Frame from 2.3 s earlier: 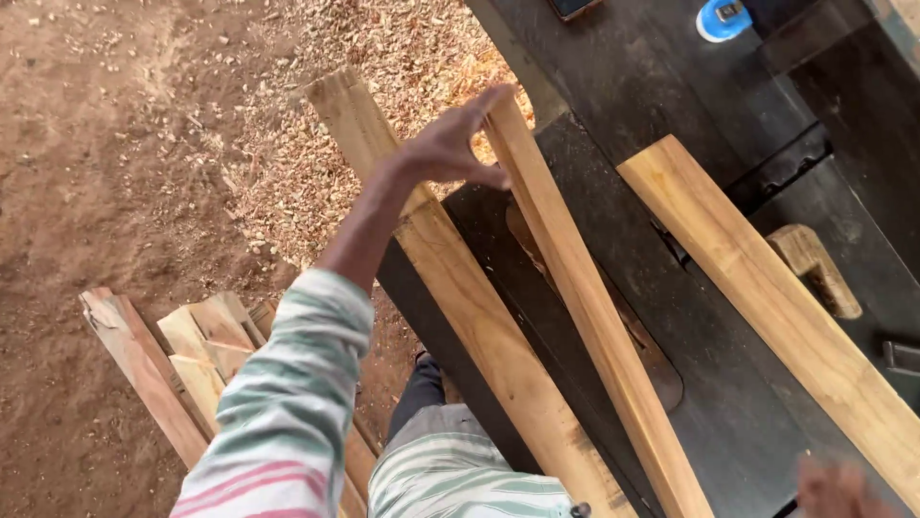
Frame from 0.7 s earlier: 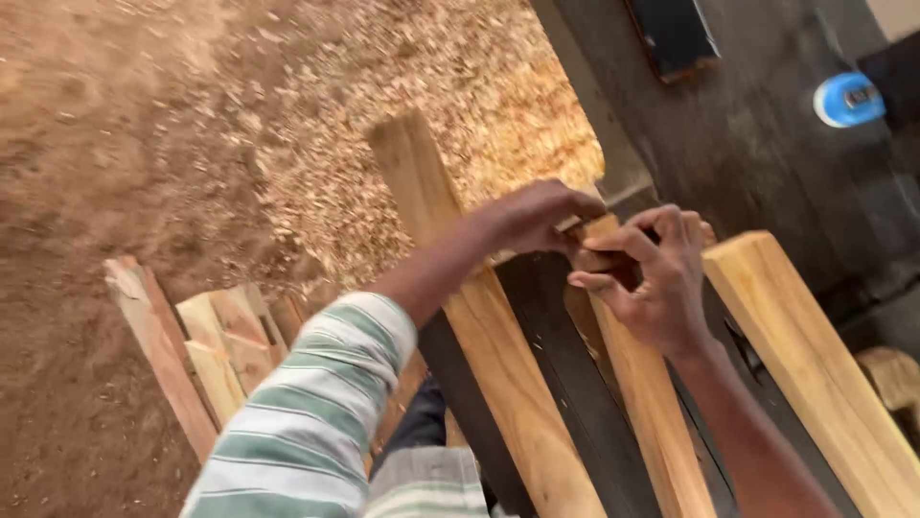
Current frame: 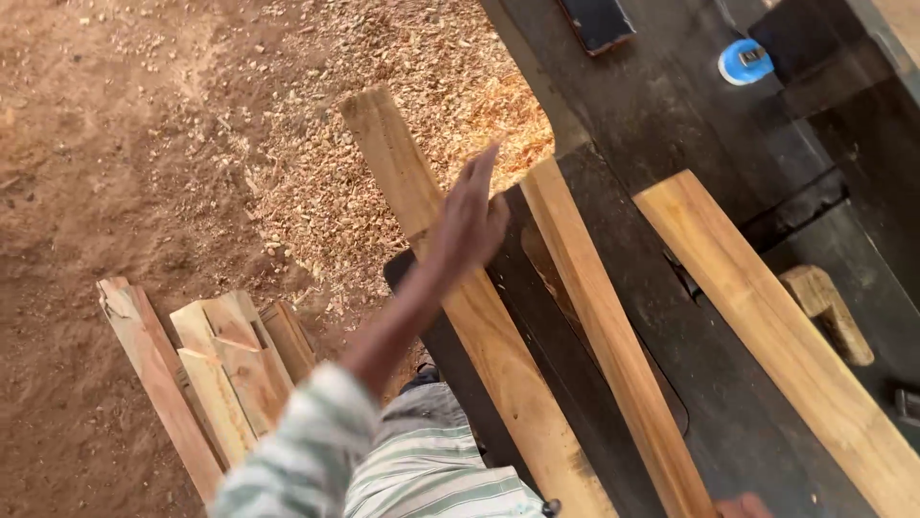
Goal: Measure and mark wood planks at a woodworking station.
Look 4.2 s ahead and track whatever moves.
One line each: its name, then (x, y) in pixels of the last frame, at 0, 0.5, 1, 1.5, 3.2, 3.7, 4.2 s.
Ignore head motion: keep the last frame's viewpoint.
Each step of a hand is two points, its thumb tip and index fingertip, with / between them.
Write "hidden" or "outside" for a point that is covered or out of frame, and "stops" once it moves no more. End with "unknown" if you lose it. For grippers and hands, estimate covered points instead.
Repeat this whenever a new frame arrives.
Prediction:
pale wood plank with a knot and dark-streaked end: (621, 353) (534, 285) (515, 258) (524, 274) (628, 314) (672, 322) (672, 322)
long wood plank with a weathered grey end: (496, 345) (496, 345) (496, 345) (496, 345) (496, 345) (484, 297) (473, 277)
dark wooden marking gauge: (628, 311) (692, 423) (573, 472) (555, 441) hidden hidden hidden
left hand: (507, 198)/(502, 144) (553, 267)/(485, 217) (521, 267)/(465, 219) (528, 297)/(463, 247) (468, 376)/(452, 340) (373, 125)/(336, 98) (394, 98)/(328, 52)
right hand: (715, 493)/(709, 487) (700, 376)/(678, 360) (566, 493)/(555, 461) (515, 470)/(539, 441) outside unknown

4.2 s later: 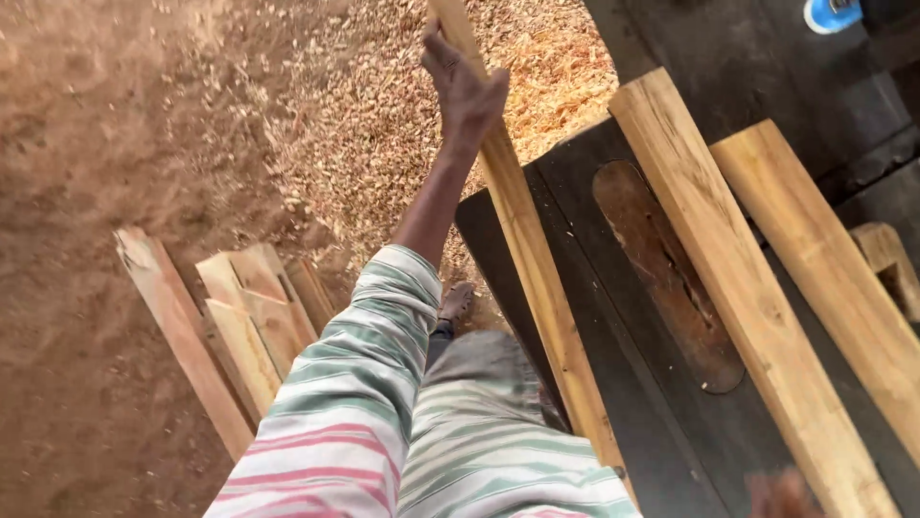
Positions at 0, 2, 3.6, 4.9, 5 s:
long wood plank with a weathered grey end: (529, 259) (550, 309) (558, 339) (578, 463) (587, 496)
left hand: (499, 69)/(438, 18) (588, 356)/(509, 308) (570, 342)/(520, 296) (436, 279)/(476, 252) (460, 321)/(500, 307)
right hand: (767, 464)/(742, 461) outside outside unknown

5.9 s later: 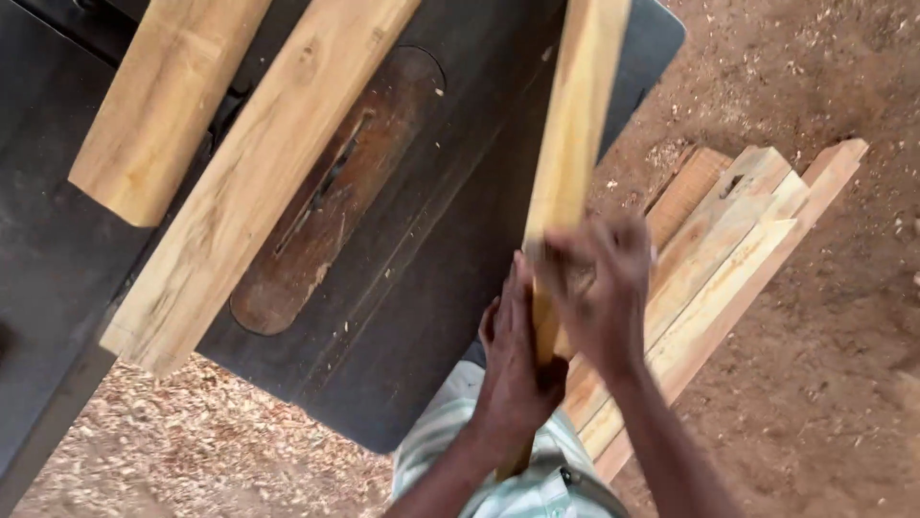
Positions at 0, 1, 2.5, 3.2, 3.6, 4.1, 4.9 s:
long wood plank with a weathered grey end: (558, 209) (561, 216) (478, 252) (481, 266) (482, 268) (493, 289) (383, 367)
dark wooden marking gauge: (575, 259) (606, 136) outside outside outside outside (722, 44)
left hand: (555, 373)/(514, 275) (549, 354)/(520, 251) (582, 142)/(558, 55) (575, 138)/(558, 73) (577, 132)/(560, 75) (434, 389)/(412, 361) outside
right hand: (529, 265)/(555, 236) (552, 134)/(592, 115) outside (590, 8)/outside outside outside (637, 32)/(660, 37)

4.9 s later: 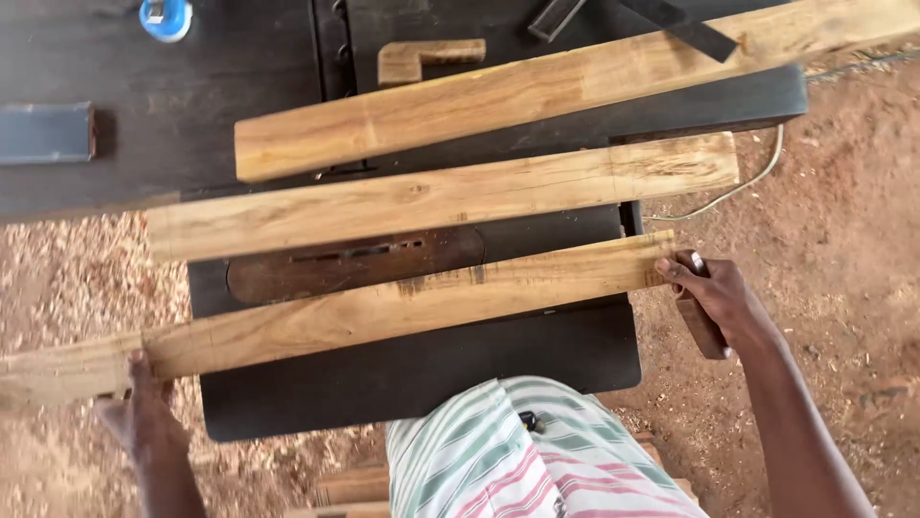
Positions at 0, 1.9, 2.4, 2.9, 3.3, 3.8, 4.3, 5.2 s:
pale wood plank with a knot and dark-streaked end: (448, 197) (448, 197) (448, 197) (448, 197) (448, 197) (448, 197) (448, 197) (455, 228)
long wood plank with a weathered grey end: (345, 317) hidden hidden hidden (483, 290) stops
dark wooden marking gauge: (699, 307) (556, 35) outside (298, 39) (298, 39) (298, 39) (324, 40) (332, 39)
right hand: (663, 269)/(677, 286) (560, 14)/(551, 46) outside outside outside outside (321, 59)/(318, 33) (632, 18)/outside

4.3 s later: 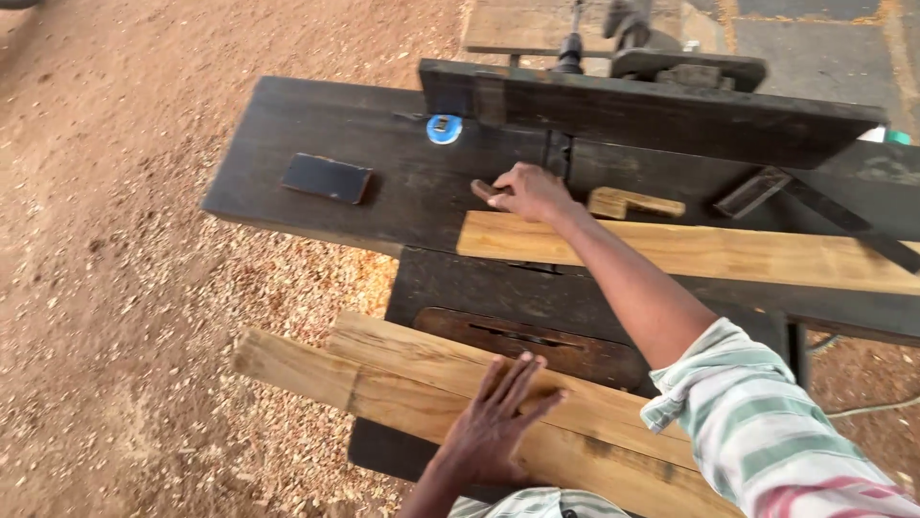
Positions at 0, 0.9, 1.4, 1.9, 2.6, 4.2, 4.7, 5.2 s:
pale wood plank with a knot and dark-streaked end: (582, 403) (537, 390) (588, 422) (587, 430) (606, 438) (627, 388) (627, 392) (662, 412)
long wood plank with a weathered grey end: (529, 449) (529, 449) (528, 458) (519, 469) (514, 473) hidden hidden hidden
left hand: (550, 487)/(558, 389) (366, 329)/(344, 299) (364, 333)/(342, 339) (356, 353)/(333, 364) (470, 501)/(449, 399) (419, 329)/(415, 298) (418, 327)/(420, 304) (472, 370)/(462, 305)
right hand: (491, 202)/(497, 182) (768, 285)/(793, 276) (891, 510)/outside (879, 502)/(874, 504) outside unknown

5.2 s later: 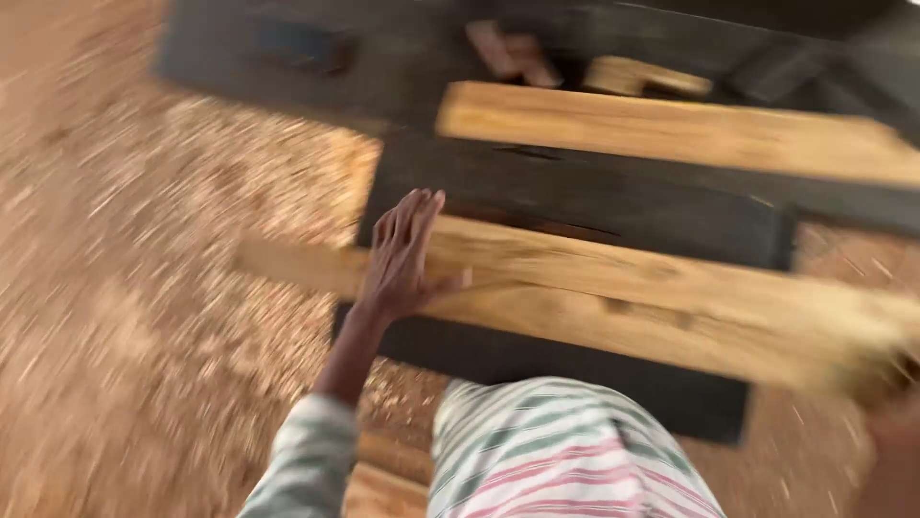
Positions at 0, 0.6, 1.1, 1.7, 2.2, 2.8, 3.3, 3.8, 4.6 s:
pale wood plank with a knot and dark-streaked end: (668, 282) (624, 268) (635, 263) (645, 286) stops
long wood plank with a weathered grey end: hidden (495, 293) (500, 295) (506, 320) stops
black metal try square: (812, 65) (812, 65) (812, 65) (812, 65) (792, 47) (843, 22) stops
left hand: (463, 265)/(441, 195) (489, 338)/(529, 239) (483, 335)/(524, 235) (484, 361)/(525, 258) (494, 359)/(524, 257) (490, 364)/(527, 262) stops

